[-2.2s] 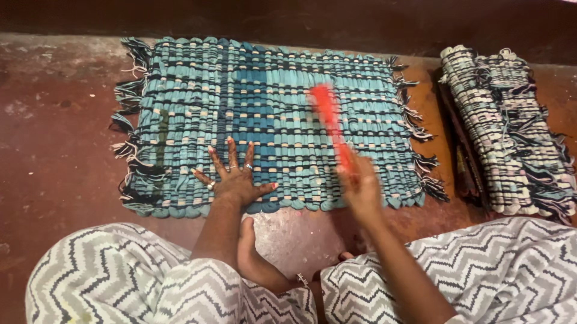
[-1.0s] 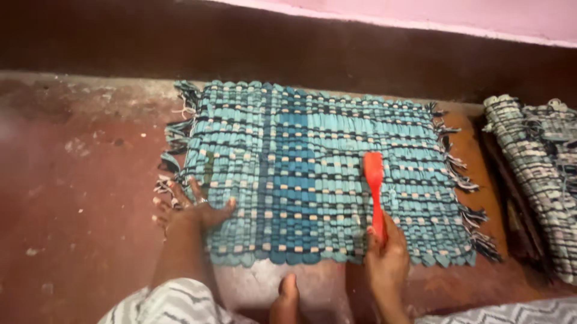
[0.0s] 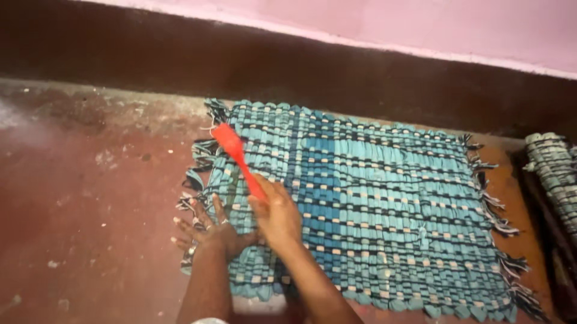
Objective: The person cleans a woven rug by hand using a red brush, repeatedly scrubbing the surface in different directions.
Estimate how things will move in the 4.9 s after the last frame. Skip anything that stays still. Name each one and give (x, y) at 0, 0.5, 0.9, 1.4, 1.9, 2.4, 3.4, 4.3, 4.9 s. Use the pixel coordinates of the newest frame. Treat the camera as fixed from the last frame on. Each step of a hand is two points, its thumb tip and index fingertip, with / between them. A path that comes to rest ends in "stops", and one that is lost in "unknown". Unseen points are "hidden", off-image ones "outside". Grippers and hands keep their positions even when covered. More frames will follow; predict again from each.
red plastic brush: (241, 162) (344, 149) (306, 140) (243, 113) (404, 147) (273, 161) (227, 210) (305, 224) (351, 226)
right hand: (257, 196)/(263, 174) (335, 186)/(346, 171) (312, 171)/(318, 158) (254, 145)/(255, 122) (420, 182)/(424, 166) (288, 196)/(286, 201) (257, 241)/(260, 216) (326, 259)/(331, 237) (373, 262)/(376, 242)

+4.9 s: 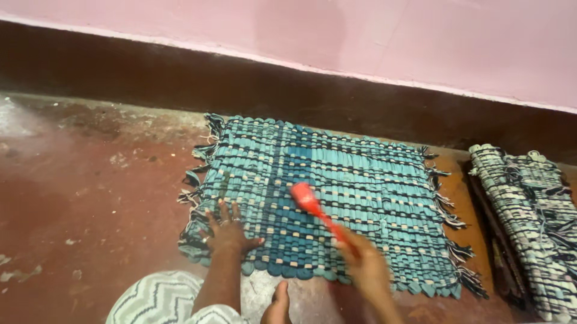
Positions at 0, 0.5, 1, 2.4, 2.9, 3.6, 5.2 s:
red plastic brush: (322, 216) (370, 207) (458, 207) (391, 156) (448, 173) (452, 166) (338, 179)
left hand: (265, 243)/(233, 201) (291, 235)/(269, 191) (295, 240)/(277, 198) (291, 245)/(275, 204) (274, 196)/(256, 175) (271, 192)/(252, 171) (272, 191)/(253, 169)
right hand: (340, 246)/(343, 229) (383, 242)/(386, 224) (455, 226)/(467, 216) (398, 181)/(401, 171) (445, 189)/(455, 180) (455, 180)/(462, 175) (369, 219)/(367, 209)

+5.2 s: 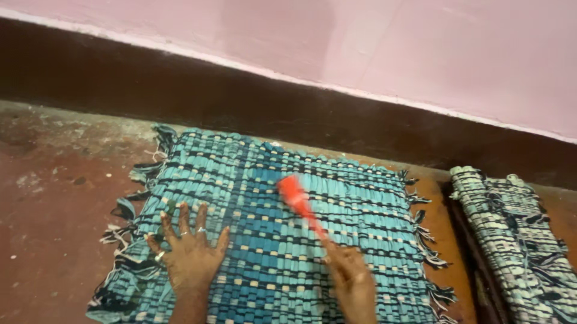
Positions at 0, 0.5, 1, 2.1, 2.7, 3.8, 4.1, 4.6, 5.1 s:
red plastic brush: (307, 212) (395, 236) (443, 276) (288, 305) (265, 297) (285, 247) (152, 212) (159, 192) (259, 205)
left hand: (226, 231)/(202, 204) (231, 240)/(206, 210) (252, 275)/(229, 231) (227, 312)/(222, 284) (203, 305)/(191, 269) (173, 267)/(152, 226) (177, 251)/(154, 212) (179, 249)/(154, 207) (179, 246)/(154, 205)
right hand: (341, 262)/(339, 250) (395, 280)/(398, 272) (422, 293)/(430, 276) outside outside (271, 291)/(278, 282) (176, 246)/(184, 224) (176, 236)/(187, 210) (246, 234)/(257, 213)

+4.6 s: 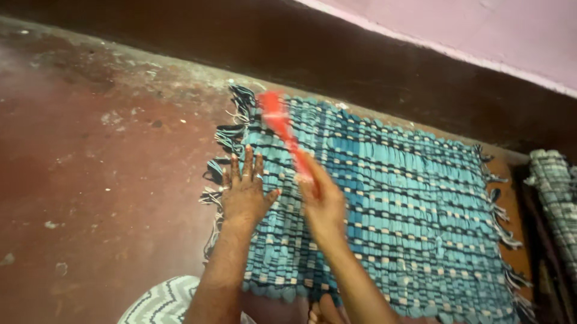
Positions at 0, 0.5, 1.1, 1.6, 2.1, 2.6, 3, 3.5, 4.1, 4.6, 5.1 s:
red plastic brush: (288, 140) (382, 163) (389, 152) (321, 129) (276, 127) (345, 170) (390, 200) (340, 216) (328, 236) (398, 221) (512, 250)
left hand: (279, 193)/(258, 153) (279, 191)/(259, 150) (279, 190)/(262, 151) (281, 192)/(262, 153) (282, 192)/(262, 153) (275, 199)/(238, 149) (267, 207)/(234, 166) (274, 234)/(253, 193) (274, 235)/(256, 199) (357, 225)/(320, 203) (357, 224)/(334, 202)
right hand: (303, 182)/(311, 159) (367, 188)/(377, 171) (373, 175)/(382, 160) (332, 160)/(334, 146) (304, 157)/(304, 142) (357, 218)/(354, 206) (391, 242)/(396, 223) (354, 257)/(359, 232) (347, 283)/(346, 253) (418, 267)/(423, 245) (492, 279)/(508, 264)

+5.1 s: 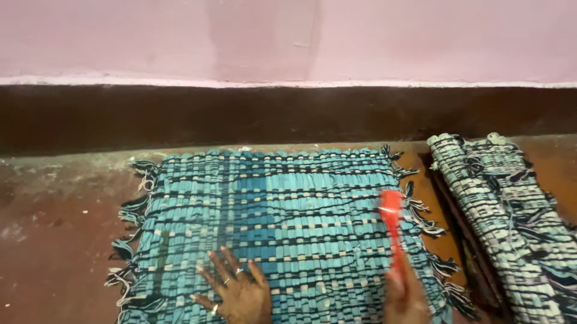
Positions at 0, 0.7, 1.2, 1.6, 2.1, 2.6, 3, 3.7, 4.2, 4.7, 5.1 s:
red plastic brush: (395, 237) (354, 205) (400, 202) (324, 175) (307, 170) (406, 165) (386, 186) (405, 239) (300, 258) (258, 250) (288, 257)
left hand: (252, 259)/(222, 246) (257, 261)/(233, 246) (261, 260)/(236, 243) (258, 259)/(241, 236) (259, 261)/(247, 235) (259, 258)/(247, 234) (257, 257)/(245, 232) (259, 276)/(246, 243) (233, 286)/(226, 251) (191, 288)/(161, 237) (189, 281)/(152, 230)
right hand: (385, 272)/(397, 252) (352, 241)/(359, 220) (392, 226)/(401, 212) (340, 202)/(339, 188) (335, 195)/(332, 183) (392, 187)/(398, 179) (393, 216)/(399, 205) (400, 272)/(411, 249) (318, 299)/(319, 273) (273, 299)/(298, 266) (280, 295)/(295, 269)

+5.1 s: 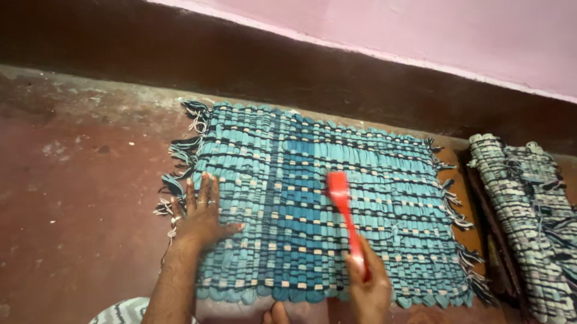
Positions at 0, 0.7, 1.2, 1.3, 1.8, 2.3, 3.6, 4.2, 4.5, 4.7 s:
red plastic brush: (348, 221) (344, 207) (290, 172) (332, 183) (258, 160) (215, 126) (280, 145) (337, 177) (239, 186) (338, 188)
left hand: (244, 230)/(212, 176) (239, 225)/(194, 179) (240, 224)/(196, 177) (241, 222)/(196, 175) (241, 218)/(196, 172) (239, 218)/(200, 174) stops
right hand: (338, 253)/(353, 233) (331, 235)/(346, 217) (295, 205)/(304, 186) (326, 208)/(339, 193) (270, 192)/(277, 172) (230, 152)/(240, 134) (289, 184)/(297, 167) (329, 204)/(341, 187) (266, 224)/(269, 201) (341, 220)/(348, 202)

